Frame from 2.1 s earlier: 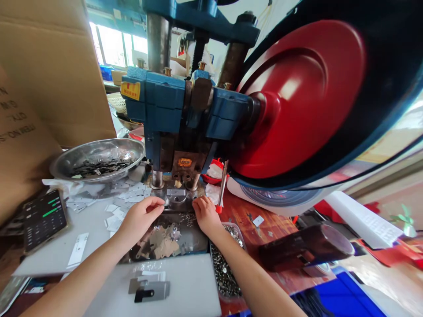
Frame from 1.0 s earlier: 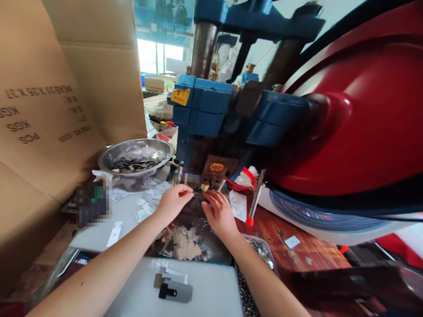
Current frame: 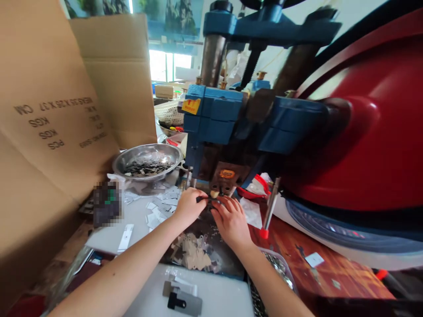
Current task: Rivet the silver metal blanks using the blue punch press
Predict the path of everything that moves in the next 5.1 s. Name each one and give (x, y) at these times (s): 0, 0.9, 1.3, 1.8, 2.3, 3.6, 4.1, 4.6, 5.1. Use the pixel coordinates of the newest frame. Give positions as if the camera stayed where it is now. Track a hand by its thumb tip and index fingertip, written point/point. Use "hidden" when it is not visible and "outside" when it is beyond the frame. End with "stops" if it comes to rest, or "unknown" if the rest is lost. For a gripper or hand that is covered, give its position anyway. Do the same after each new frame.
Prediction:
silver metal blank: (210, 202) (210, 202) (210, 202) (210, 202) (210, 202) (210, 202) (216, 196) hidden hidden
silver metal blank: (126, 238) (126, 238) (126, 238) (126, 238) (126, 238) (126, 238) (127, 231) (132, 232) (143, 229)
left hand: (205, 199)/(208, 197) (199, 200)/(202, 200) (201, 197)/(202, 198) (203, 194)/(204, 195) (207, 196)/(208, 198) (175, 202)/(176, 201) (131, 231)/(134, 224) (131, 235)/(132, 232) (154, 228)/(153, 225)
right hand: (214, 208)/(211, 203) (215, 203)/(208, 201) (218, 205)/(210, 200) (210, 210)/(207, 203) (215, 208)/(210, 202) (273, 228)/(253, 213) (223, 198)/(221, 204) (228, 253)/(221, 252) (225, 227)/(220, 228)

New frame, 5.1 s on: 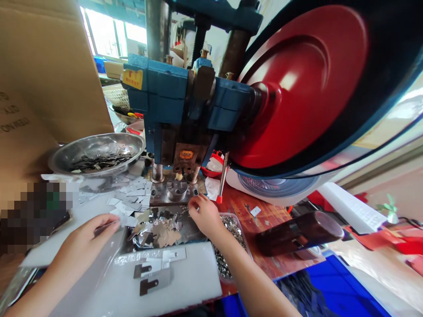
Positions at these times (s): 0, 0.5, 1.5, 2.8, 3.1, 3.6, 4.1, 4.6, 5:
silver metal blank: (106, 225) (154, 200) (163, 200) (176, 180) (177, 184) stops
left hand: (118, 222)/(118, 219) (150, 194)/(155, 194) (158, 195)/(164, 190) (176, 180)/(179, 175) (174, 209)/(175, 213) (176, 217)/(177, 219) (161, 196)/(166, 191) (169, 182)/(170, 181) (170, 181)/(172, 181)
right hand: (192, 204)/(187, 205) (183, 189)/(177, 185) (165, 206)/(164, 206) (184, 182)/(182, 178) (193, 202)/(189, 204) (194, 202)/(191, 199) (182, 181)/(180, 185) (180, 188)/(176, 182) (181, 190)/(177, 184)

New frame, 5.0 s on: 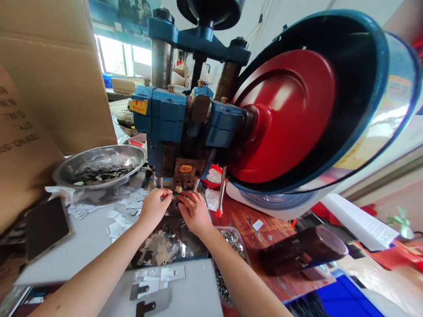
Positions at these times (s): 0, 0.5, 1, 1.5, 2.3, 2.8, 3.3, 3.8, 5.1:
silver metal blank: (176, 197) (176, 197) (176, 197) (176, 197) (180, 197) (182, 221) hidden hidden hidden
silver metal blank: hidden hidden hidden hidden (121, 235) (120, 240) (152, 224) hidden (166, 211)
left hand: (170, 194)/(172, 193) (168, 193)/(170, 190) (146, 204)/(146, 201) (133, 204)/(135, 201) (121, 236)/(124, 230) (116, 242)/(112, 240) (158, 220)/(158, 223) (154, 206)/(157, 211) (162, 209)/(163, 207)
right hand: (180, 203)/(176, 197) (181, 201)/(179, 197) (220, 211)/(209, 209) (223, 207)/(209, 197) (190, 195)/(187, 197) (191, 219)/(190, 230) (191, 233)/(188, 234) (191, 228)/(188, 233) (182, 204)/(178, 195)

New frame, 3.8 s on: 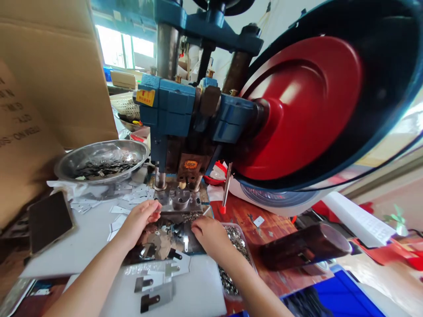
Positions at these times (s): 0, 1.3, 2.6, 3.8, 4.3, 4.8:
silver metal blank: hidden (168, 205) (179, 193) stops
left hand: (157, 201)/(159, 206) (164, 204)/(165, 202) (152, 185)/(150, 179) (142, 210)/(137, 199) unknown
right hand: (193, 223)/(190, 228) (185, 199)/(180, 191) (194, 214)/(192, 206) (215, 271)/(213, 278) (220, 270)/(218, 277) (221, 246)/(213, 251)

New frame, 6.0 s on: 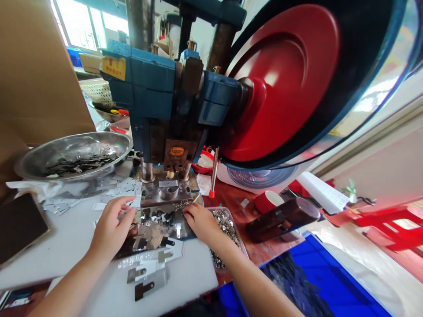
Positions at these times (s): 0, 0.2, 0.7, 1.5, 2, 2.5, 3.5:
left hand: (133, 208)/(133, 199) (129, 206)/(129, 197) (128, 206)/(128, 197) (138, 216)/(139, 212) (139, 216)/(139, 213) (139, 217)/(138, 215) (138, 213)/(138, 210)
right hand: (186, 213)/(182, 213) (185, 214)/(181, 215) (185, 215)/(182, 217) (188, 209)/(183, 210) (192, 208)/(186, 208) (186, 203)/(183, 198) (181, 200)/(179, 201)

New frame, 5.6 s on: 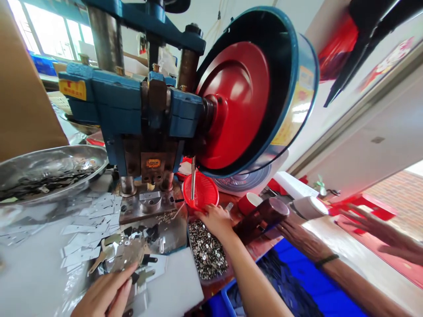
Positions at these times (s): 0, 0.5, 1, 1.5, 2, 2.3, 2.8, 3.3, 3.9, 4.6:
silver plate with black clip: (130, 309) (130, 309) (130, 309) (130, 309) (130, 309) (130, 309) outside outside outside outside
left hand: (128, 287)/(135, 261) (126, 283)/(131, 264) (115, 277)/(115, 262) (100, 268)/(97, 256) (84, 280)/(81, 267) (87, 281)/(85, 264) (84, 278)/(83, 263) unknown
right hand: (198, 209)/(203, 211) (197, 207)/(198, 211) (192, 203)/(191, 204) (158, 268)/(158, 259) (161, 272)/(156, 264) (168, 267)/(160, 270) (141, 304)/(131, 278) (137, 294)/(130, 279) (132, 304)/(127, 294) (128, 306)/(121, 301)

